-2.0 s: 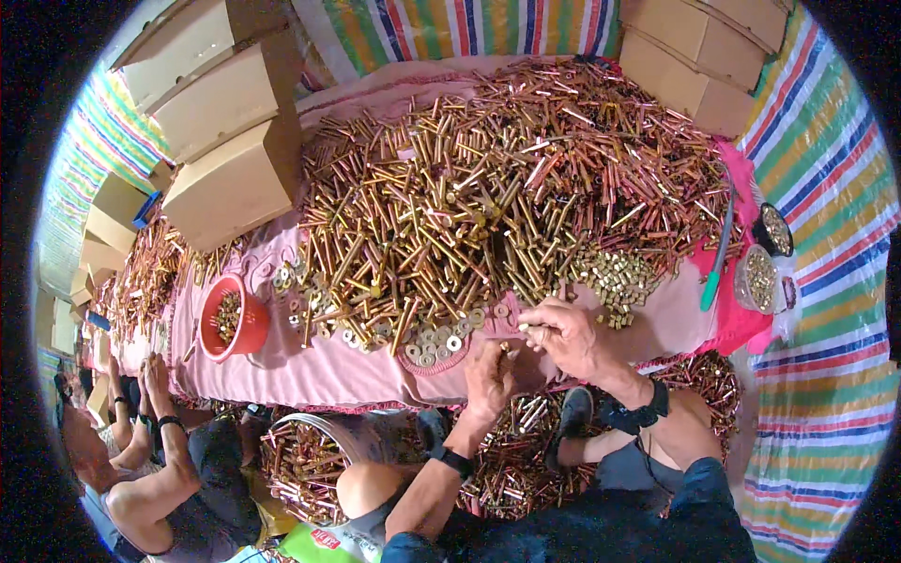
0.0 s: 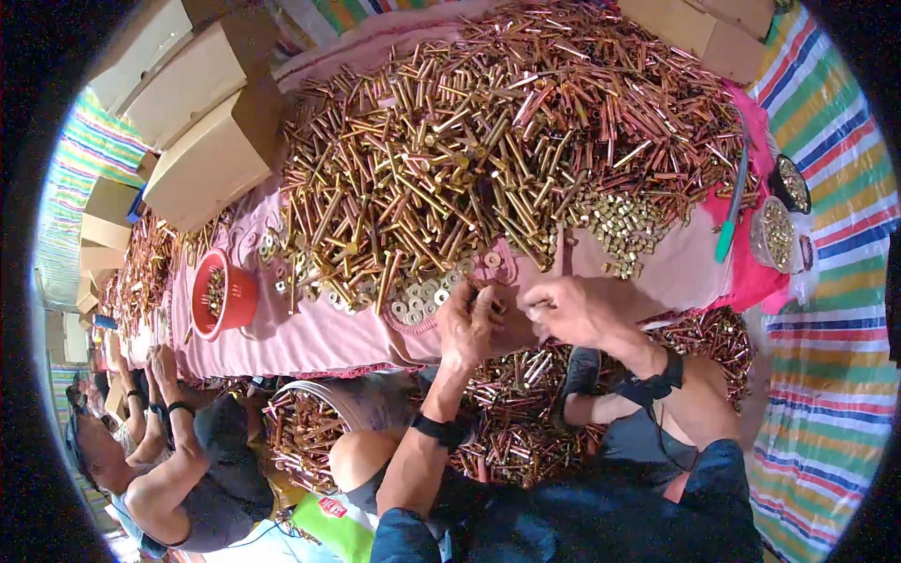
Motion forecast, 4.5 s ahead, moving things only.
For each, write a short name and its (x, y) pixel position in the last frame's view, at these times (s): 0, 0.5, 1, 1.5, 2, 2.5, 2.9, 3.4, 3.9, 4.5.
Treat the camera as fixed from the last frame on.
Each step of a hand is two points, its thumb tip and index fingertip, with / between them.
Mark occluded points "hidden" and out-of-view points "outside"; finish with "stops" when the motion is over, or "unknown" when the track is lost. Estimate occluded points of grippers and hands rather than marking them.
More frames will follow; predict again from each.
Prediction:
long brass hex bolt: (486, 293) (473, 285) (468, 283) (474, 283) (476, 280) (495, 291) (505, 300) (493, 288) (481, 276) (484, 280)
copper-colored metal sleeve: hidden (464, 279) (421, 286) (400, 293) (406, 290) (436, 282) (464, 275) (503, 266) (522, 268) (535, 295)
left hand: (490, 287)/(490, 291) (472, 281)/(480, 279) (465, 281)/(480, 269) (477, 280)/(488, 262) (477, 282)/(488, 263) (503, 297)/(501, 289) (507, 315)/(506, 293) (510, 314)/(508, 297) (495, 290)/(508, 285) (498, 293)/(507, 287)
right hand: (535, 310)/(530, 302) (511, 315)/(503, 310) (514, 316)/(504, 313) (522, 315)/(512, 313) (521, 316)/(509, 314) (526, 317)/(521, 309) (522, 304)/(521, 292) (545, 267)/(540, 258) (544, 272)/(541, 268) (547, 281)/(548, 280)

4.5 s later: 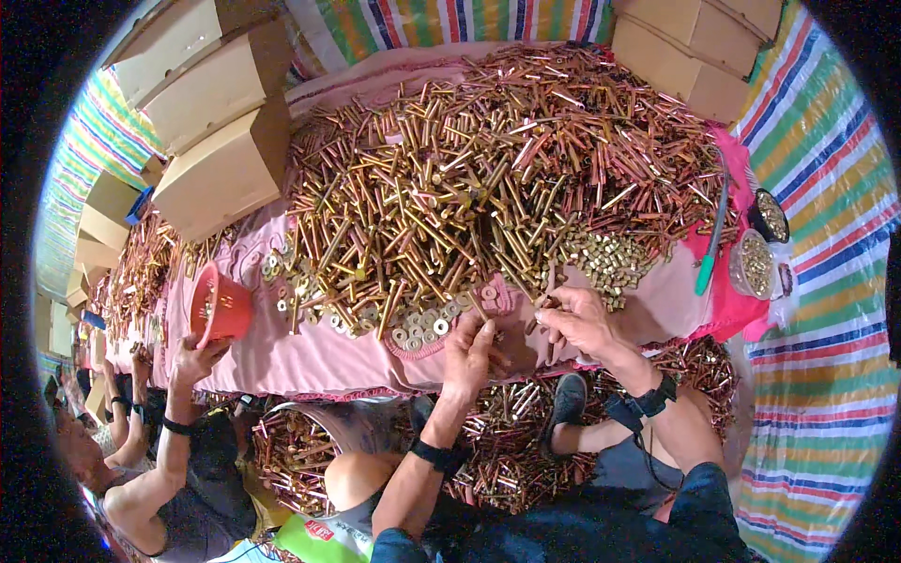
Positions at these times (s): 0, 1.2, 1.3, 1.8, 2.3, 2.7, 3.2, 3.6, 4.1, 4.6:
long brass hex bolt: (480, 311) hidden hidden (499, 292) (489, 298) (500, 307) (500, 326) (509, 335) (514, 341) (570, 334)
left hand: (494, 324)/(501, 318) (521, 288)/(513, 294) (521, 289)/(516, 296) (500, 300)/(505, 304) (490, 303)/(497, 305) (499, 313)/(506, 310) (516, 334)/(511, 320) (524, 340)/(515, 320) (514, 343)/(511, 334) (474, 329)/(468, 319)
right hand: (540, 312)/(540, 313) (578, 295)/(573, 291) (575, 295)/(570, 293) (550, 314)/(547, 312) (532, 324)/(529, 308) (523, 324)/(520, 306) (528, 333)/(528, 320) (532, 349)/(531, 331) (531, 360)/(537, 346) (586, 343)/(584, 337)

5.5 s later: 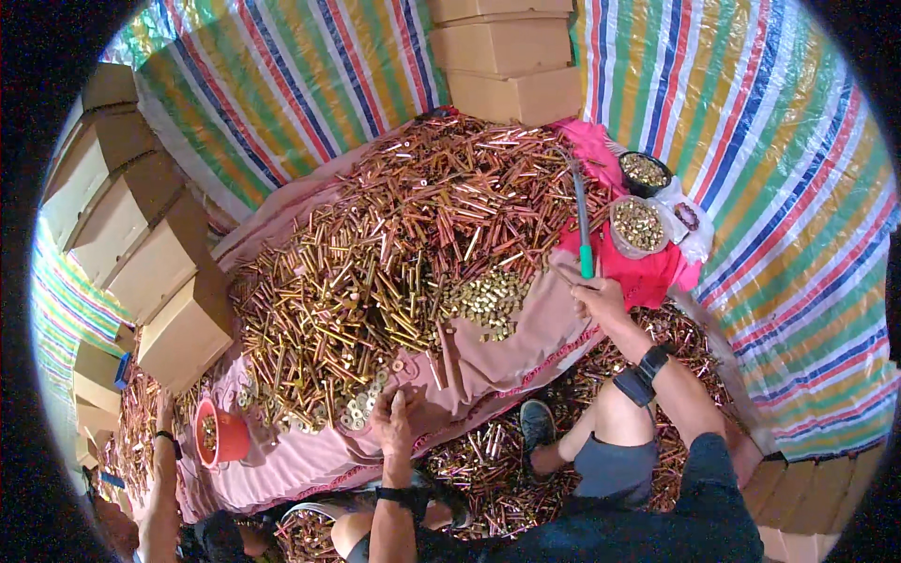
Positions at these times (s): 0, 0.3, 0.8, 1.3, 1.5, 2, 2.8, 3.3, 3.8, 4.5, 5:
brass hex bolt with fittings: hidden hidden hidden hidden (421, 350) (391, 375) (410, 373) (411, 370) (412, 372) (400, 378) (402, 376)
left hand: (398, 394)/(399, 388) (402, 392)/(403, 388) (415, 390)/(411, 389) (416, 385)/(418, 389) (405, 382)/(413, 383) (408, 377)/(409, 372) (417, 380)/(416, 377) (420, 378)/(416, 373) (416, 384)/(409, 372) (410, 382)/(408, 377) (411, 378)/(404, 366)
right hand: (572, 292)/(571, 294) (572, 302)/(573, 301) (485, 354)/(486, 353) (430, 357)/(445, 353) (424, 357)/(438, 354) (416, 377)/(417, 367) (431, 366)/(441, 367) (435, 366)/(447, 364) (418, 383)/(423, 372) (428, 394)/(428, 390) (425, 382)/(428, 383)

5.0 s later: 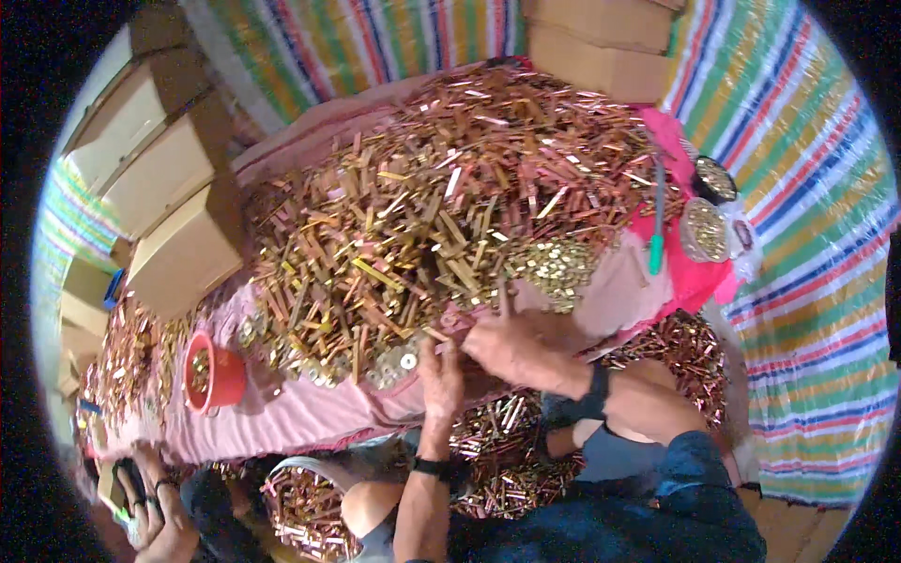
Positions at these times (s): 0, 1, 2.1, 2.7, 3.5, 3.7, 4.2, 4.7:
brass hex bolt with fittings: (439, 336) (458, 347) (462, 345) (454, 355) (447, 341) (446, 342) (455, 341) (458, 340)
left hand: (450, 341)/(443, 325) (463, 353)/(458, 348) (464, 353)/(461, 341) (462, 356)/(454, 343) (457, 345)/(455, 339) (454, 345)/(452, 345) (464, 351)/(457, 337) (465, 352)/(459, 340)
right hand: (471, 349)/(474, 351) (475, 330)/(485, 323) (467, 330)/(476, 330) (476, 358)/(465, 347) (501, 322)/(495, 315) (498, 329)/(496, 320) (508, 333)/(496, 323) (515, 331)/(502, 313)

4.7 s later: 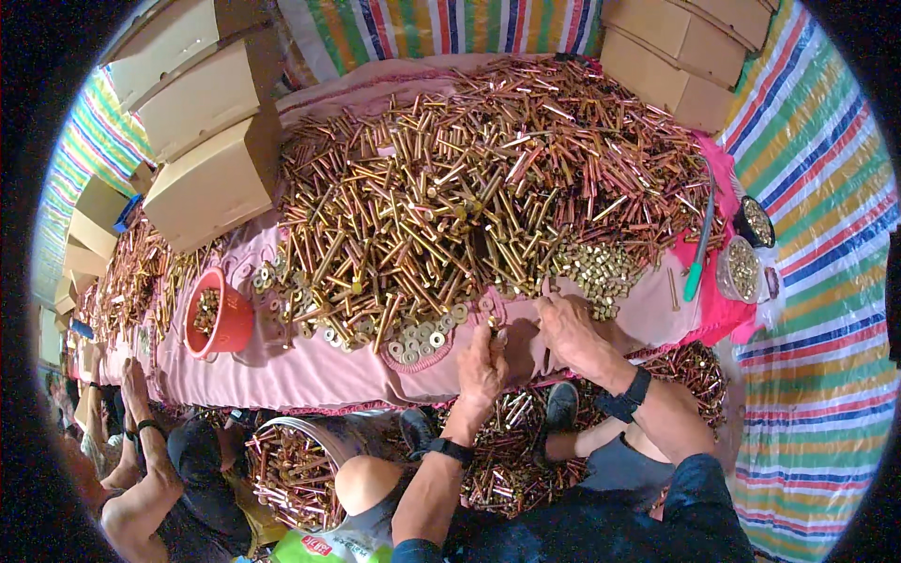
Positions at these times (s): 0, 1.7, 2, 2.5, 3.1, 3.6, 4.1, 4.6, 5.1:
brass hex bolt with fittings: (494, 325) (498, 332) (501, 327) (495, 330) (501, 334) (502, 336) (511, 345) (519, 367) hidden
left hand: (498, 339)/(496, 325) (504, 355)/(499, 337) (504, 357)/(502, 332) (501, 356)/(498, 332) (502, 355)/(498, 339) (501, 358)/(500, 335) (507, 357)/(509, 334) (508, 339)/(501, 358) (511, 334)/(506, 343)
right hand: (552, 327)/(543, 306) (507, 329)/(511, 312) (509, 332)/(511, 316) (506, 333)/(506, 319) (498, 337)/(502, 322) (496, 340)/(504, 327) (506, 335)/(522, 329) (515, 290)/(520, 289) (511, 285)/(513, 273)

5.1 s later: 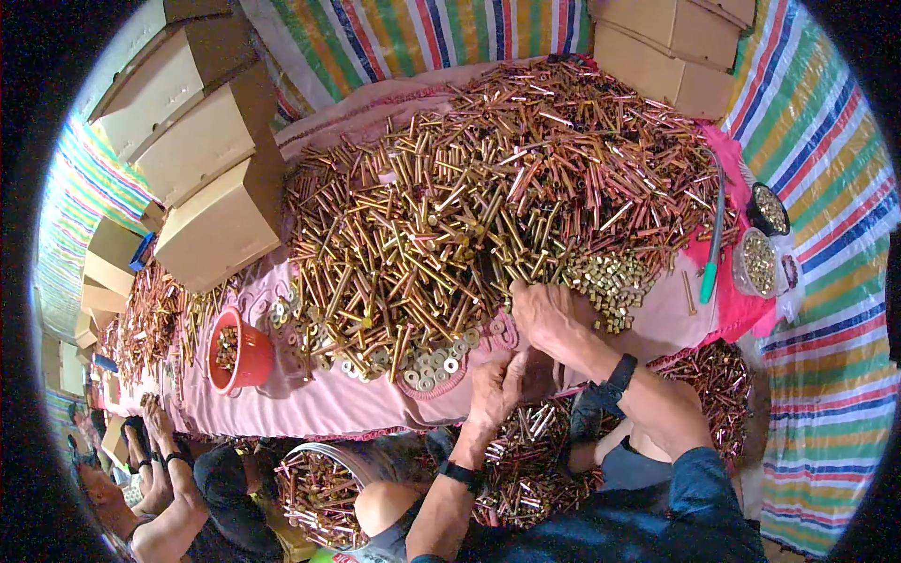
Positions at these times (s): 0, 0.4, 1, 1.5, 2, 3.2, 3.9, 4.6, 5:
long brass hex bolt: hidden (512, 311) (479, 347) (495, 353) (504, 352) (507, 354) (514, 352) (508, 351) (499, 349)
copper-colored metal sleeve: hidden hidden hidden hidden hidden (595, 238) (551, 320) (516, 349) (543, 326)
left hand: (523, 355)/(520, 362) (502, 344)/(504, 340) (492, 345)/(497, 345) (506, 351)/(497, 346) (511, 354)/(506, 351) (516, 357)/(514, 349) (520, 357)/(516, 345) (520, 359)/(509, 340) (510, 352)/(498, 339)
right hand: (522, 304)/(522, 292) (526, 312)/(531, 305) (538, 331)/(541, 326) (526, 340)/(517, 323) (509, 327)/(519, 332) (588, 243)/(598, 258) (574, 301)/(569, 298) (520, 356)/(520, 339) (545, 332)/(546, 321)

